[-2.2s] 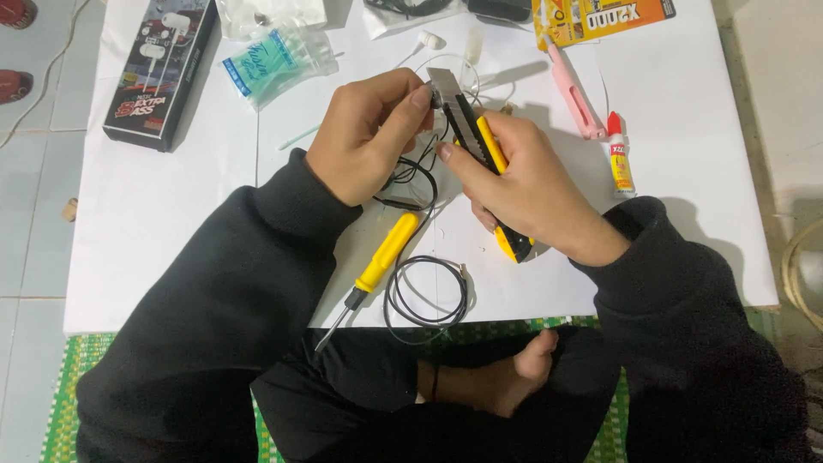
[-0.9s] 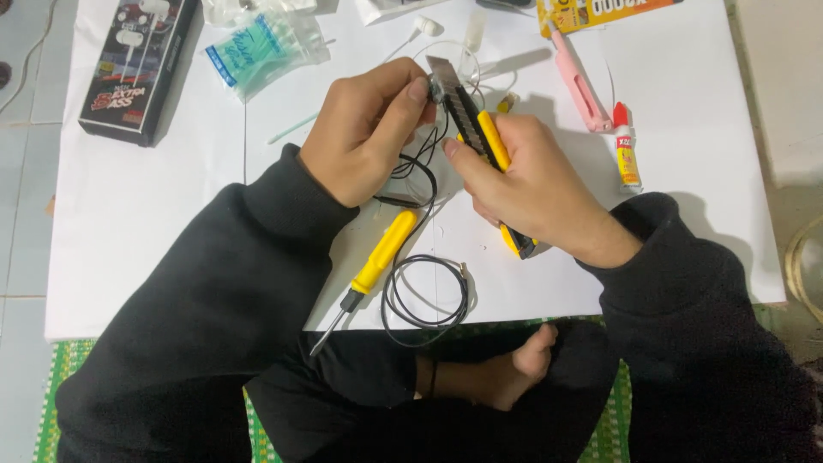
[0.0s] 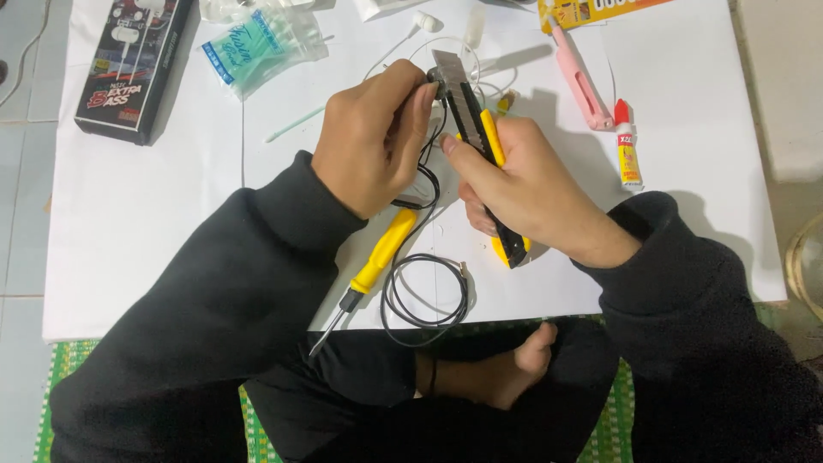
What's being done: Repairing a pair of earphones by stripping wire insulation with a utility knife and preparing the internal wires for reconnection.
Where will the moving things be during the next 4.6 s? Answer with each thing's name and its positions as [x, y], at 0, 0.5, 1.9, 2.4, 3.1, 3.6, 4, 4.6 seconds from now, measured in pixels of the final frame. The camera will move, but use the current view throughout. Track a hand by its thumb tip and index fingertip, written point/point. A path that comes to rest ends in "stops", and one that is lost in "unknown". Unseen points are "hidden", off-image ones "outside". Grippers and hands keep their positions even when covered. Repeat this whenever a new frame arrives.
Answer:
yellow and black utility knife: [484, 154] [483, 155] [490, 168] [494, 142] [494, 139] [497, 136] [495, 134] [493, 144]
left hand: [429, 94]/[429, 96] [429, 93]/[429, 97] [430, 107]/[418, 124] [434, 106]/[433, 118] [429, 104]/[433, 137] [419, 83]/[417, 123] [428, 95]/[439, 119] [337, 30]/[340, 40]
right hand: [447, 152]/[468, 174] [448, 155]/[464, 181] [450, 161]/[474, 183] [448, 140]/[477, 156] [446, 151]/[469, 151] [448, 140]/[463, 143] [449, 136]/[460, 134] [449, 140]/[468, 144]

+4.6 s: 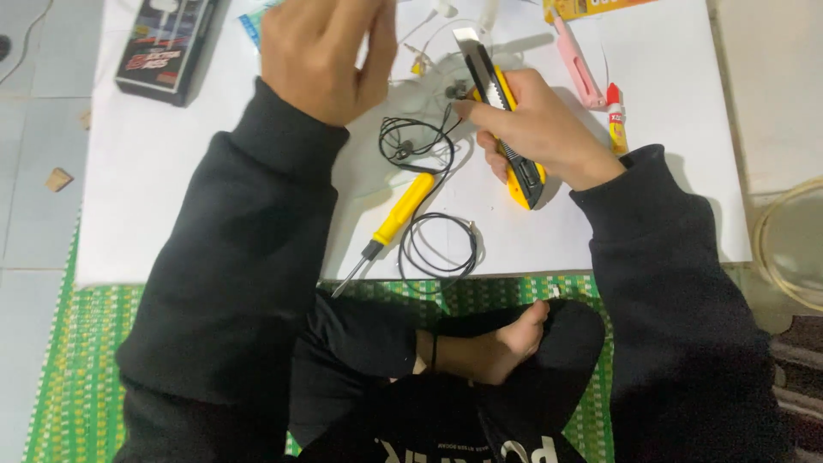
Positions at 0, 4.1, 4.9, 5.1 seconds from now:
yellow and black utility knife: [502, 118] [493, 188] [514, 170] [528, 123]
black wired earphones: [431, 174] [409, 205] [435, 186] [436, 193]
left hand: outside/[385, 5] [138, 400]/[134, 374] [443, 148]/[419, 125] [432, 152]/[416, 141]
right hand: [463, 112]/[479, 117] [686, 349]/[677, 340] [489, 174]/[514, 164] [506, 133]/[506, 132]

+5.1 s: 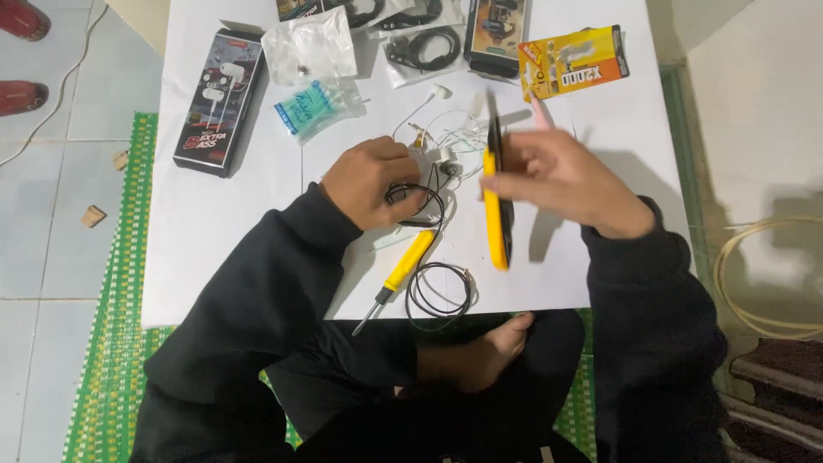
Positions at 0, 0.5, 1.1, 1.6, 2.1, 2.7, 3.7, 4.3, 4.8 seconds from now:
yellow and black utility knife: [496, 183] [510, 158] [496, 168] [498, 163] [499, 158] [515, 156] [511, 150] [514, 159] [497, 174]
black wired earphones: [431, 225] [440, 233] [437, 233] [438, 233] [442, 231] [445, 234] [444, 236] [442, 231] [442, 239]
left hand: [426, 195]/[413, 185] [448, 204]/[440, 175] [444, 155]/[423, 188] [442, 179]/[449, 155] [442, 167]/[451, 157] [437, 184]/[445, 178] [442, 167]/[446, 160] [431, 154]/[437, 148] [429, 155]/[431, 171]
right hand: [484, 182]/[485, 179] [477, 147]/[478, 154] [463, 188]/[471, 166] [461, 179]/[467, 166] [458, 179]/[463, 158] [468, 177]/[467, 162] [459, 170]/[464, 154] [501, 156]/[480, 127] [458, 192]/[477, 181]

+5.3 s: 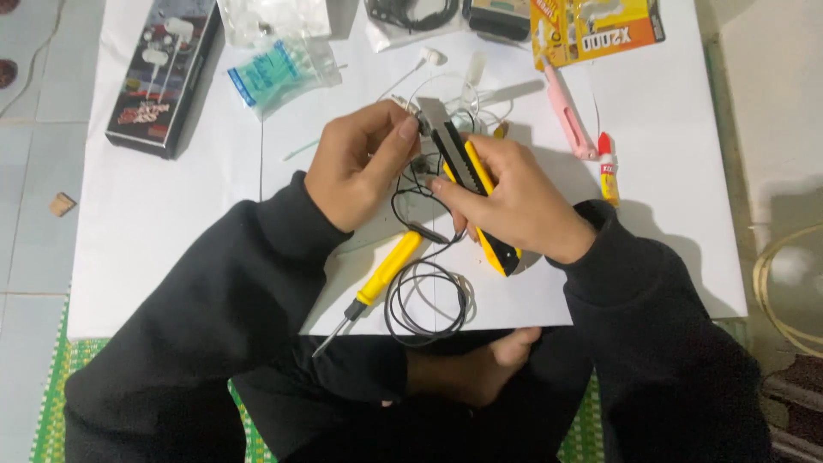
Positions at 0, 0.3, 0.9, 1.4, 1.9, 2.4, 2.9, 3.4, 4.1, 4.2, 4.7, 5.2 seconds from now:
right hand: [437, 193]/[448, 183] [438, 191]/[452, 187] [437, 184]/[459, 186] [440, 186]/[463, 187] [441, 187]/[463, 191] [440, 195]/[464, 202] stops

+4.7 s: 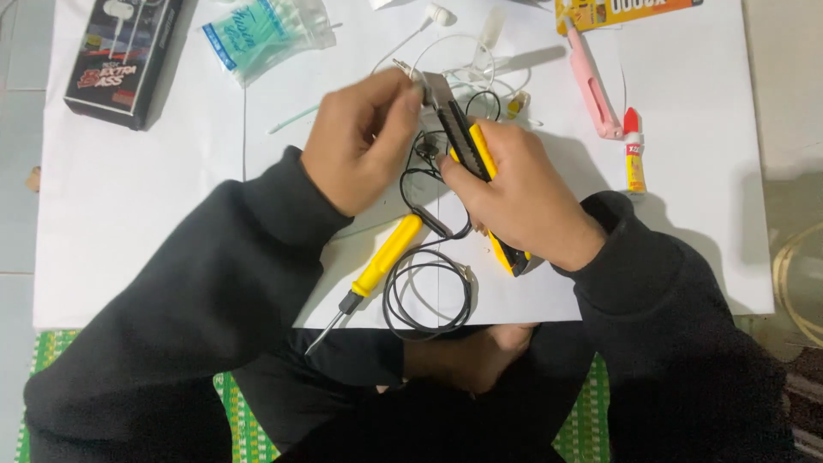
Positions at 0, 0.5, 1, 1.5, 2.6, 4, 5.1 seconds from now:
yellow and black utility knife: [478, 172] [479, 169] [481, 168] [481, 168] [477, 166] [476, 154] [479, 152]
left hand: [415, 100]/[417, 124] [418, 101]/[417, 121] [421, 105]/[418, 121] [415, 88]/[420, 119] [390, 64]/[409, 103] [415, 69]/[419, 96] [409, 85]/[407, 102]
right hand: [445, 169]/[471, 182] [445, 169]/[467, 181] [445, 165]/[464, 175] [445, 155]/[465, 179] [436, 154]/[457, 166] [443, 147]/[464, 158] [445, 142]/[458, 152]

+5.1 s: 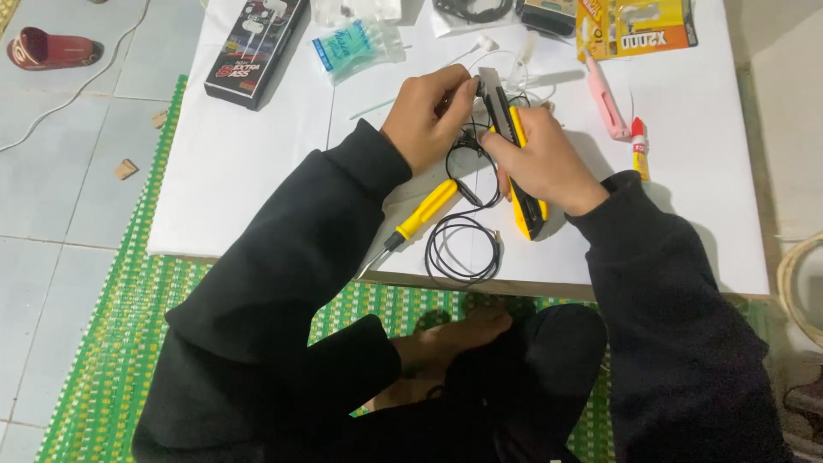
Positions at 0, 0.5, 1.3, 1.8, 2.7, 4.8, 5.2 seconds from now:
yellow and black utility knife: [513, 152] [515, 157] [526, 146] [506, 151] [481, 157] [450, 98] [442, 101]
black wired earphones: [469, 194] [469, 195] [471, 196] [457, 198] [423, 206] [416, 146] [408, 133]
left hand: [471, 90]/[466, 105] [475, 95]/[468, 113] [187, 335]/[190, 313] [481, 317]/[483, 308] [403, 352]/[405, 340] [300, 48]/[329, 72] [393, 28]/[397, 60]
right hand: [487, 143]/[497, 152] [488, 144]/[503, 114] [486, 140]/[496, 143] [470, 142]/[482, 141] [436, 119]/[454, 163] [426, 91]/[432, 97] [416, 93]/[425, 99]

